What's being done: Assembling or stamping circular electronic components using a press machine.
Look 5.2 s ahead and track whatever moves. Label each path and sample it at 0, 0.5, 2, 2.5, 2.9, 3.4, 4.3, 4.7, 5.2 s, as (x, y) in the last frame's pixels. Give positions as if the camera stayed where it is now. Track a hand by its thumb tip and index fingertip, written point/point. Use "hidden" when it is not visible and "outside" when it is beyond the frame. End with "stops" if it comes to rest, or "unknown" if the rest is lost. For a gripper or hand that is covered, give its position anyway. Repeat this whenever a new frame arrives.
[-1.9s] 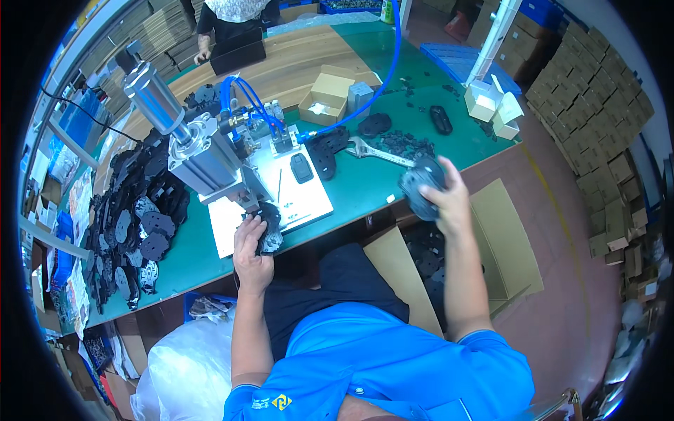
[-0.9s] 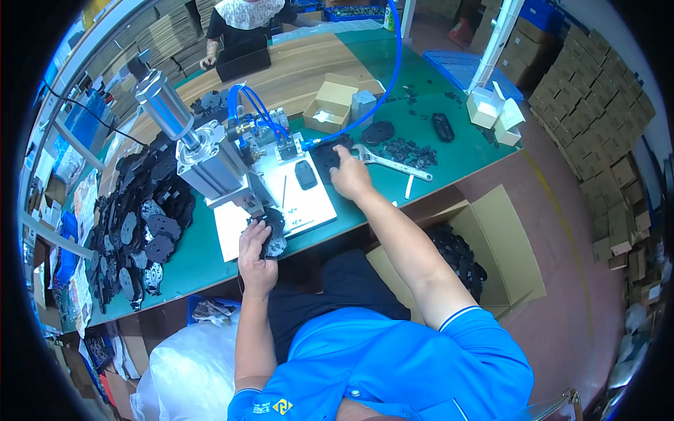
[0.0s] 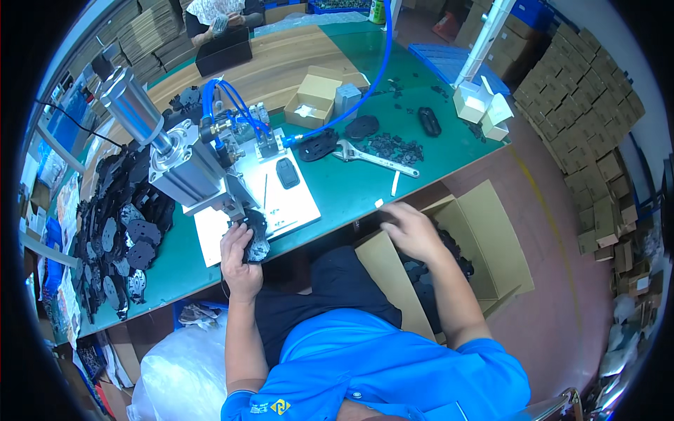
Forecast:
black plastic disc: (361, 127) (361, 127) (358, 125) (366, 139) (320, 279) (253, 291) (260, 231) stops
black plastic disc: (255, 236) hidden (256, 234) (254, 239) (254, 234) (254, 234) (424, 251) hidden hidden
right hand: (390, 227)/(386, 209) (314, 154)/(311, 147) (356, 136)/(355, 132) (366, 160)/(360, 151) (353, 293)/(336, 291) (296, 245)/(274, 227) (435, 262)/(434, 251) (400, 253)/(395, 241) (285, 239)/(271, 226)

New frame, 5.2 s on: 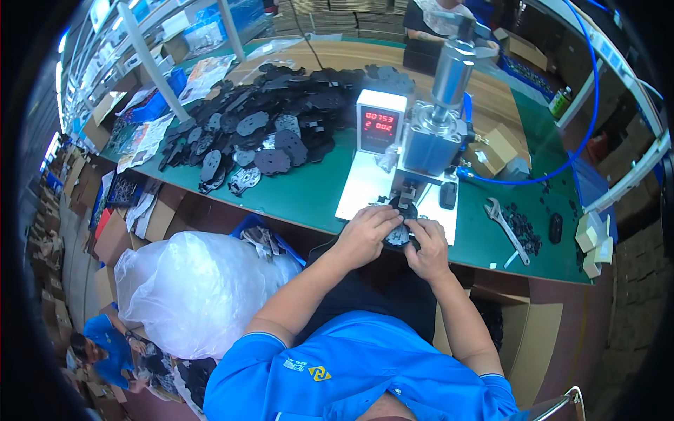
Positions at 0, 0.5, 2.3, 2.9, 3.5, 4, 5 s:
black plastic disc: (399, 224) (399, 220) (477, 280) hidden hidden hidden hidden
black plastic disc: hidden hidden (400, 220) (401, 221) (395, 219) (401, 216) (412, 210)
black plastic disc: (272, 161) (274, 156) (311, 187) (311, 187) (309, 189) (308, 191) (364, 216)
left hand: (379, 233)/(398, 217) (269, 164)/(266, 142) (379, 226)/(397, 215) (382, 229)/(398, 216) (323, 206)/(335, 173) (299, 209)/(306, 181) (347, 230)/(364, 215)
right hand: (410, 241)/(409, 224) (407, 237)/(407, 219) (476, 292)/(483, 278) (444, 278)/(447, 257) (403, 238)/(402, 221) unknown

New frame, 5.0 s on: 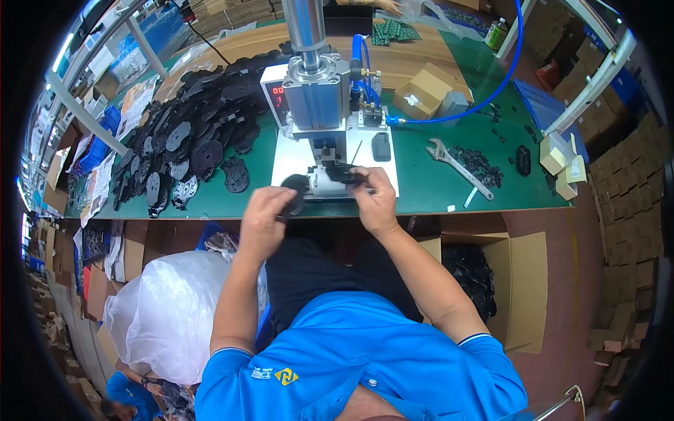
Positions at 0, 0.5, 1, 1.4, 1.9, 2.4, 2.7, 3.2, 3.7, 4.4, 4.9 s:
black plastic disc: (345, 174) (467, 261) hidden hidden hidden hidden hidden hidden hidden hidden hidden
black plastic disc: (293, 194) (334, 189) (331, 189) (333, 191) (329, 190) (330, 190) (329, 188) (379, 200) (470, 289) hidden hidden
black plastic disc: (235, 174) (235, 174) (235, 174) (235, 174) (233, 170) (240, 194) (243, 210) (319, 195) (330, 183) (324, 189) (325, 187)
left hand: (283, 212)/(294, 193) (318, 202)/(332, 184) (319, 202)/(331, 185) (316, 207)/(333, 185) (242, 185)/(238, 170) (243, 224)/(240, 208) (239, 229)/(239, 214) (305, 206)/(317, 191) (319, 199)/(329, 185) (316, 208)/(330, 186) (250, 162)/(244, 147)
right hand: (353, 187)/(351, 174) (465, 269)/(468, 259) (420, 243)/(424, 219) (351, 204)/(342, 184) (345, 206)/(338, 188) (345, 205)/(340, 189) (346, 204)/(339, 189) (390, 211)/(388, 197) (473, 296)/(478, 282) (350, 206)/(341, 188) (346, 203)/(338, 189)

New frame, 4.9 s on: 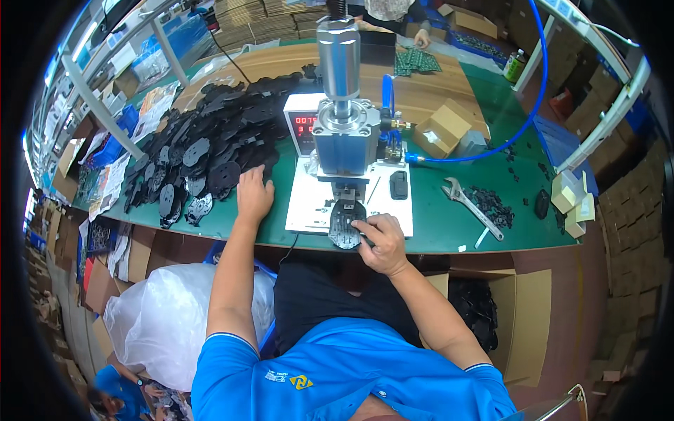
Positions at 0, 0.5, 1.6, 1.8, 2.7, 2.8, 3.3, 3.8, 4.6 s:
black plastic disc: (347, 224) (348, 225) (443, 285) (474, 323) hidden hidden hidden hidden hidden
black plastic disc: (264, 168) (269, 209) (356, 221) (354, 223) (353, 222) (351, 222) (351, 223) (354, 220) (418, 277)
black plastic disc: hidden hidden hidden hidden hidden hidden (247, 157) (277, 212) (353, 222)
left hand: (270, 183)/(265, 168) (278, 228)/(271, 212) (344, 234)/(354, 220) (346, 235)/(355, 222) (319, 234)/(330, 209) (280, 200)/(281, 175) (250, 173)/(250, 158) (276, 228)/(269, 209) (337, 233)/(349, 222)
right hand: (363, 237)/(356, 224) (364, 238)/(357, 225) (448, 297)/(449, 283) (474, 328)/(480, 320) (367, 240)/(363, 222) (367, 239)/(363, 222) (366, 239)/(361, 223) (366, 241)/(362, 224) (430, 286)/(425, 274)

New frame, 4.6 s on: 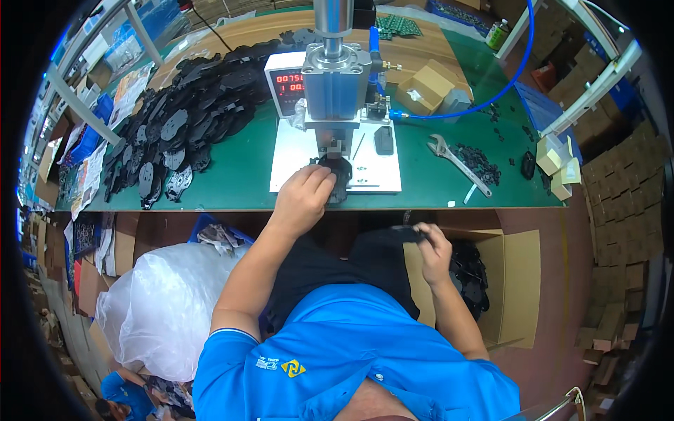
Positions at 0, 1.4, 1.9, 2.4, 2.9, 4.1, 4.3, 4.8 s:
black plastic disc: (336, 179) (339, 181) (334, 183) (335, 181) (337, 180) (344, 184) (383, 220) (466, 284)
black plastic disc: hidden hidden hidden hidden (250, 149) (277, 202) (335, 189) (337, 179)
left hand: (320, 192)/(332, 179) (285, 189)/(289, 159) (208, 137)/(202, 129) (229, 144)/(222, 129) (240, 157)/(233, 142) (271, 219)/(276, 199) (318, 207)/(332, 188) (329, 197)/(339, 179)
right hand: (419, 242)/(413, 230) (354, 199)/(348, 182) (349, 199)/(344, 182) (349, 197)/(344, 182) (350, 196)/(345, 180) (357, 196)/(356, 181) (394, 229)/(392, 214) (473, 289)/(476, 278)

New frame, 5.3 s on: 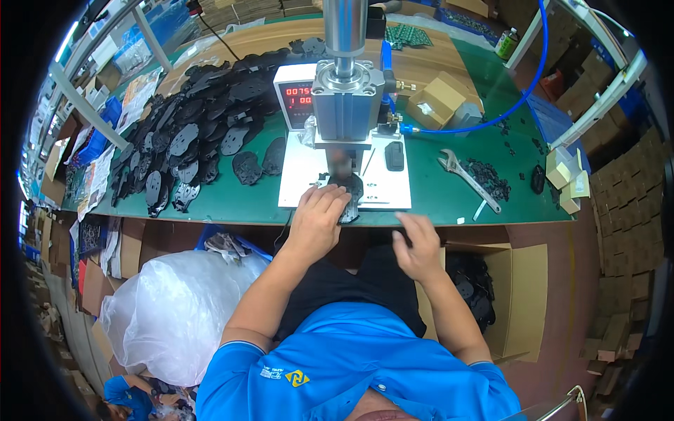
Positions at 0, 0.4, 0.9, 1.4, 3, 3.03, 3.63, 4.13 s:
black plastic disc: (246, 167) (246, 167) (241, 181) (252, 219) (347, 196) (348, 195) (345, 198) (341, 199)
left hand: (336, 215)/(348, 196) (341, 225)/(345, 199) (253, 201)/(236, 184) (252, 237)/(249, 219) (331, 210)/(341, 191) (332, 210)/(342, 192) (331, 212)/(343, 192) (261, 183)/(259, 161)
right hand: (399, 235)/(398, 214) (361, 213)/(354, 195) (358, 210)/(353, 195) (357, 210)/(352, 196) (464, 297)/(465, 281) (457, 290)/(457, 272) (356, 213)/(351, 195) (353, 213)/(349, 197)

